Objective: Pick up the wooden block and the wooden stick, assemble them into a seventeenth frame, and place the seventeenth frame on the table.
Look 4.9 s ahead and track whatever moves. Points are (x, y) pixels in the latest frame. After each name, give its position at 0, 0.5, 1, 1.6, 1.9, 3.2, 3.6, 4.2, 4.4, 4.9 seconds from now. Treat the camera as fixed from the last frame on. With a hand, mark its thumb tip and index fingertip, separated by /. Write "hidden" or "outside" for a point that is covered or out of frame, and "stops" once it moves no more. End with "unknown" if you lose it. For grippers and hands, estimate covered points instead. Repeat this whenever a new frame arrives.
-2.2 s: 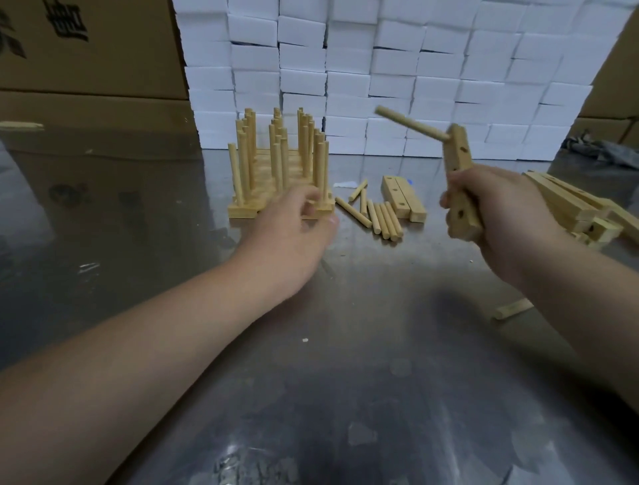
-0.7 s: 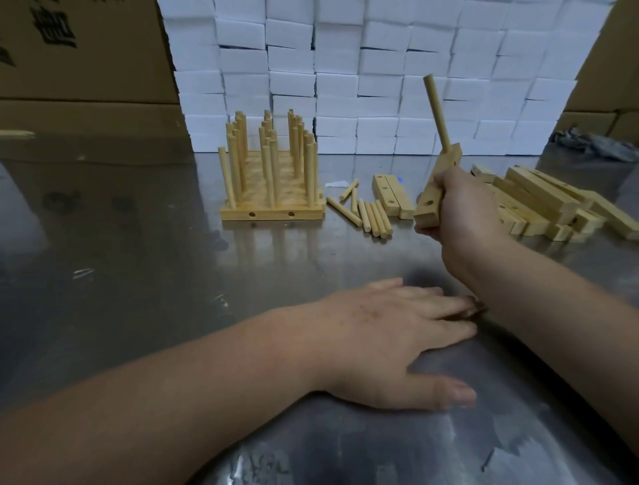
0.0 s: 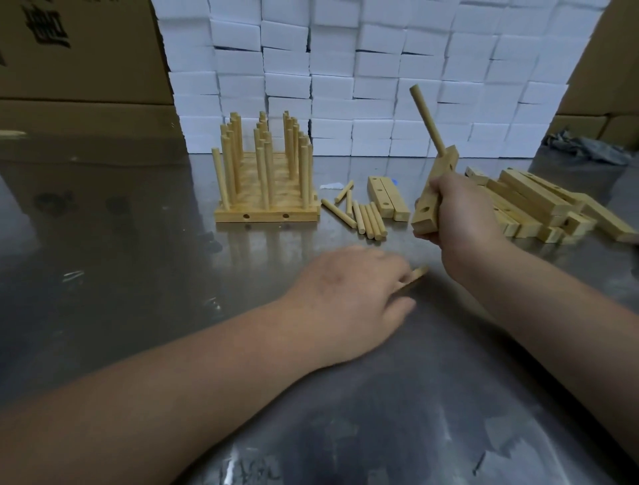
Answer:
wooden block with holes and peg: (434, 190) (417, 198) (385, 207) (382, 209) (381, 211) (426, 201) (423, 202) (430, 200) (424, 193) (409, 197)
round wooden stick: (407, 281) (346, 216) (350, 211) (346, 216) (349, 218) (389, 182) (385, 185) (391, 183) (384, 171) (361, 185)
round wooden stick: hidden hidden hidden hidden hidden hidden hidden (367, 202) (368, 242) (378, 240)
left hand: (424, 290)/(417, 271) (333, 219)/(334, 228) (331, 209)/(342, 211) (338, 214)/(349, 222) (334, 213)/(344, 232) (353, 213)/(351, 225) (363, 221)/(347, 219) (353, 215)/(348, 225) (355, 233)/(366, 233) (364, 233)/(377, 229)
right hand: (434, 173)/(424, 181) (418, 186)/(400, 173) (384, 196)/(366, 182) (378, 199)/(359, 179) (377, 199)/(358, 179) (433, 191)/(417, 188) (430, 191)/(416, 185) (434, 190)/(415, 195) (427, 184)/(408, 191) (408, 190)/(393, 190)

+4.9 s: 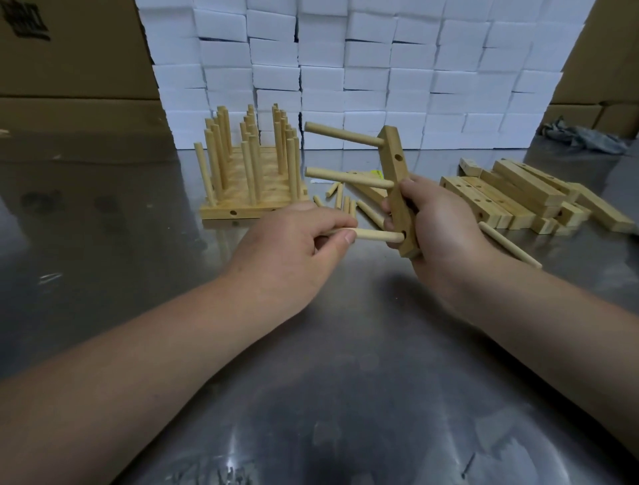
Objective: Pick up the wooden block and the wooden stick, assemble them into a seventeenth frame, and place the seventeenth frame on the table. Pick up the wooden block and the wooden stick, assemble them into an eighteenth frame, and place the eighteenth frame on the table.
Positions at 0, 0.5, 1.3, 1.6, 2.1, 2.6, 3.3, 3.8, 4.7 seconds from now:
wooden block with holes and peg: (398, 190) (394, 194) (392, 185) (392, 181) (381, 184) (356, 201) (270, 226) (259, 217) (246, 218)
round wooden stick: (350, 178) (343, 184) (337, 190) (336, 189) (332, 153) (329, 148) (264, 182) (249, 176) (246, 174)
round wooden stick: (365, 235) (360, 237) (368, 247) (367, 248) (307, 210) (278, 176) (213, 186) (202, 179) (201, 179)
round wooden stick: (320, 209) (320, 209) (320, 209) (320, 209) (320, 209) (320, 209) (320, 209) (320, 209) (309, 201)
left hand: (351, 228)/(365, 223) (357, 234)/(369, 232) (365, 241)/(365, 266) (359, 236)/(348, 271) (273, 163)/(281, 172) (317, 210)/(313, 220) (231, 224)/(230, 225) (209, 203)/(190, 213) (328, 221)/(313, 228)
right hand: (398, 183)/(382, 183) (393, 180)/(369, 177) (391, 175)/(379, 198) (390, 176)/(379, 199) (371, 186)/(365, 189) (355, 205)/(343, 209) (342, 215)/(333, 223) (372, 205)/(363, 207) (394, 208)/(395, 199)

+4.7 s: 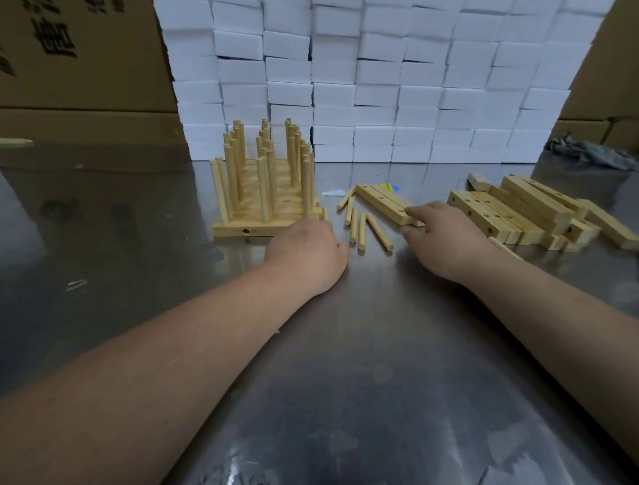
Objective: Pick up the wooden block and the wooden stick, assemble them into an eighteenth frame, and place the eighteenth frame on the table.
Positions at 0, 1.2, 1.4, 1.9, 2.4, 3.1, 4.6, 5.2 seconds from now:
wooden block with holes: (384, 205) (389, 209) (391, 215) (435, 197) (408, 229) (397, 251) (400, 263) (416, 227)
round wooden stick: (326, 216) (340, 233) (340, 232) (356, 199) (336, 215) (329, 215) (332, 225) (352, 174)
left hand: (340, 234)/(325, 240) (338, 237)/(333, 237) (330, 232)/(327, 241) (339, 205)/(344, 202) (315, 207)/(325, 230) (320, 210)/(330, 196) (327, 215)/(328, 235) (307, 184)/(300, 169)
right hand: (404, 222)/(405, 212) (390, 233)/(391, 232) (401, 227)/(404, 234) (434, 207)/(427, 216) (389, 206)/(380, 222) (371, 219)/(348, 213) (359, 223)/(347, 234) (405, 188)/(386, 194)

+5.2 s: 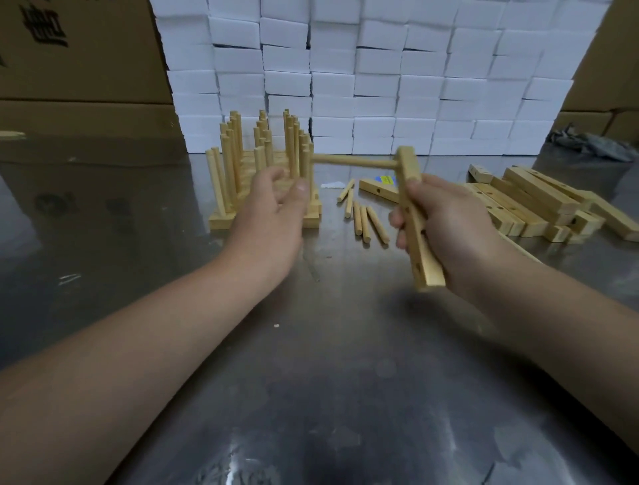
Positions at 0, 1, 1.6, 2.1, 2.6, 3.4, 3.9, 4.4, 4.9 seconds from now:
wooden block with holes: (418, 218) (403, 240) (413, 234) (408, 237) (407, 239) (421, 212) (430, 217) (430, 204) (416, 204)
round wooden stick: (354, 161) (347, 186) (354, 177) (338, 184) (330, 189) (359, 157) (383, 167) (389, 147) (366, 149)
round wooden stick: (377, 225) (378, 285) (363, 262) (373, 236) (363, 240) (368, 214) (381, 202) (387, 187) (371, 186)
round wooden stick: hidden hidden hidden hidden hidden (337, 235) (349, 229) (346, 249) (385, 242)
left hand: (306, 174)/(299, 159) (389, 267)/(388, 253) (354, 272)/(360, 262) (368, 235)/(373, 219) (365, 241)/(376, 237) (327, 196)/(351, 218) (356, 247)/(352, 250) (322, 245)/(331, 247) (369, 235)/(380, 228)
right hand: (408, 178)/(388, 185) (392, 191)/(377, 208) (404, 190)/(385, 223) (394, 186)/(373, 217) (384, 191)/(362, 206) (417, 168)/(391, 182) (419, 193)/(407, 201) (428, 180)/(410, 188) (416, 189)/(394, 196)

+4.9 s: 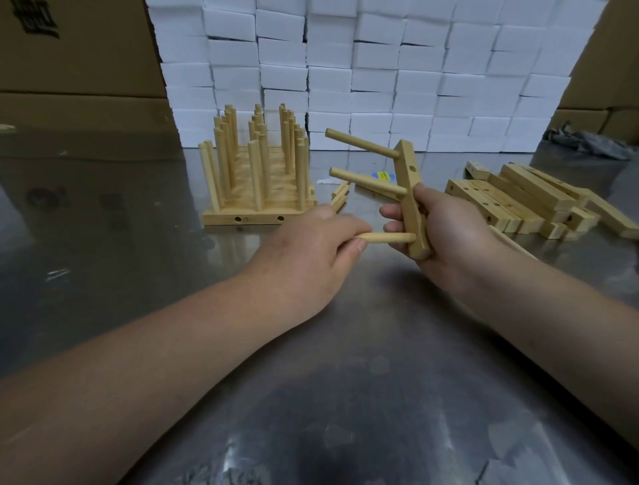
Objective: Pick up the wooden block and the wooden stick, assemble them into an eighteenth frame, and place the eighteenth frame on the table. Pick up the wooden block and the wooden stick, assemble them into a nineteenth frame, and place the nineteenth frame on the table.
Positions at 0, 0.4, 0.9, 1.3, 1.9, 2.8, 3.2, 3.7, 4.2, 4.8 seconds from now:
wooden block with holes: (412, 200) (405, 195) (407, 183) (418, 187) (392, 191) (246, 228) (271, 224) (263, 225) stops
wooden block with holes: (379, 188) (379, 188) (379, 188) (379, 188) (379, 188) (379, 188) (379, 188) (397, 190) (413, 200) (423, 207)
round wooden stick: (362, 144) (345, 141) (342, 130) (399, 113) (380, 110) (290, 182) (310, 182) stops
round wooden stick: (367, 181) (355, 187) (352, 185) (384, 143) (349, 153) (241, 185) (261, 184) (261, 178) stops
round wooden stick: (380, 238) (377, 243) (382, 246) (362, 179) (312, 200) (188, 188) (212, 181) stops
left hand: (364, 231)/(376, 223) (377, 237)/(390, 230) (375, 224)/(366, 263) (353, 190)/(348, 224) (357, 231)/(351, 246) (195, 225)/(191, 223) (221, 209)/(199, 224) (375, 246)/(358, 240) (376, 229)/(356, 229) (369, 225)/(374, 221)
right hand: (412, 184)/(390, 191) (404, 180)/(377, 194) (407, 171)/(381, 186) (418, 173)/(398, 178) (380, 188)/(356, 194) (349, 229)/(342, 227) (357, 222)/(349, 224) (416, 216)/(418, 207) (419, 213)/(422, 207) (426, 222)/(431, 203)

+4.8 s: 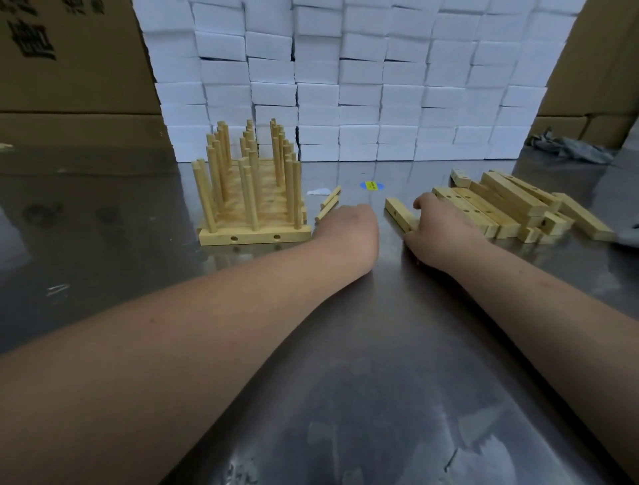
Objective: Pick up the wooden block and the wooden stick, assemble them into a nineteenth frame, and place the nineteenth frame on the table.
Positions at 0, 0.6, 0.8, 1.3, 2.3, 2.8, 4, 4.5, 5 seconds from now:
wooden block with holes: (403, 217) (367, 240) (369, 244) (378, 255) (384, 258) (377, 266) (419, 219) (410, 217) (380, 234)
round wooden stick: (323, 216) (308, 218) (311, 222) (300, 227) (311, 229) (308, 237) (387, 157) (359, 161) (309, 186)
round wooden stick: (326, 209) (326, 209) (326, 209) (326, 209) (326, 209) (326, 209) hidden (359, 240) (342, 228)
left hand: (355, 234)/(360, 230) (312, 213)/(312, 241) (297, 217)/(308, 245) (298, 220)/(309, 217) (307, 220)/(306, 223) (306, 227)/(311, 243) (344, 220)/(349, 216) (336, 233)/(336, 252) (322, 228)/(333, 227)
right hand: (410, 230)/(414, 211) (370, 243)/(339, 234) (360, 227)/(339, 238) (357, 233)/(321, 223) (348, 225)/(323, 218) (338, 236)/(317, 229) (419, 190)/(410, 197) (406, 188)/(388, 198) (369, 197)/(348, 199)

